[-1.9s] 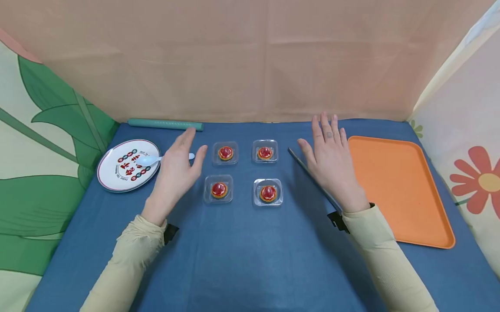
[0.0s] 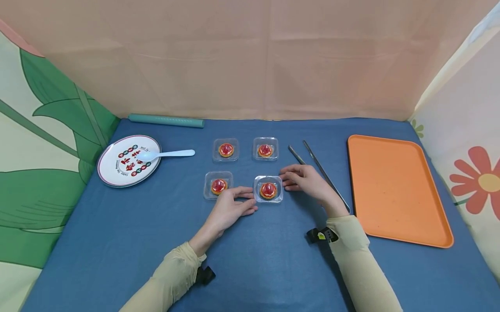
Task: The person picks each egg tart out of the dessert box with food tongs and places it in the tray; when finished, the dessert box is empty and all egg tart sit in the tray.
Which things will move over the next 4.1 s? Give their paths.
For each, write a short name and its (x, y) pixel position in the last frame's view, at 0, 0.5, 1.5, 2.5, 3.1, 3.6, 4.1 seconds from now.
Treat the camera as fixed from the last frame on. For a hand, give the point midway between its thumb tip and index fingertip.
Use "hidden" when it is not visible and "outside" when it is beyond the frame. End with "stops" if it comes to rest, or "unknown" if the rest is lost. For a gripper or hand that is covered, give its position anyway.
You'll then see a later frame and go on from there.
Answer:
right hand: (279, 173) (277, 176) (274, 181) (274, 179) (276, 179) (277, 183) (285, 187)

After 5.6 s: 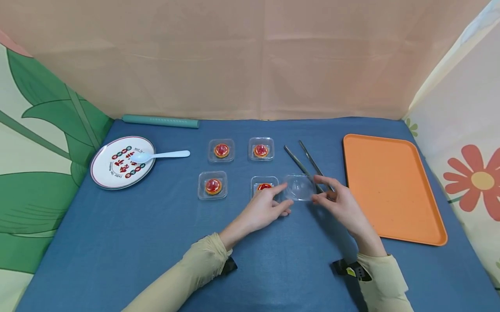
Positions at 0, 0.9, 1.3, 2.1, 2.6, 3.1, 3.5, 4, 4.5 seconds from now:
left hand: (287, 192) (286, 193) (286, 195) (259, 184) (201, 177) (190, 181) (195, 189) stops
right hand: (310, 187) (306, 190) (306, 190) (308, 182) (282, 174) (242, 170) (224, 169) stops

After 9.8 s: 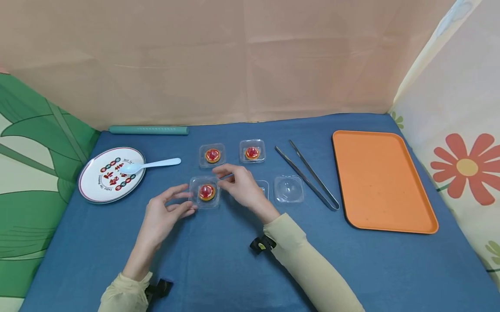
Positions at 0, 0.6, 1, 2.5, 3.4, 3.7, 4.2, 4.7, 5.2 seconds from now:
clear plastic dessert box lid: (204, 192) (203, 198) (204, 205) (176, 206) (165, 198) stops
left hand: (187, 194) (187, 203) (188, 209) (160, 200) (149, 195) (150, 195) (143, 184) (183, 165) (223, 154)
right hand: (212, 177) (210, 194) (212, 200) (185, 211) (163, 204) (164, 203) (181, 189) (228, 151) (255, 137)

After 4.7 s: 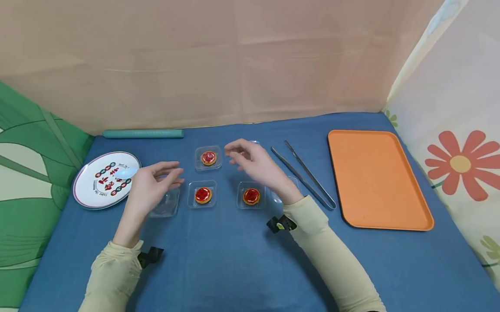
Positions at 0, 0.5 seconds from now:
left hand: (178, 168) (219, 156)
right hand: (224, 153) (250, 138)

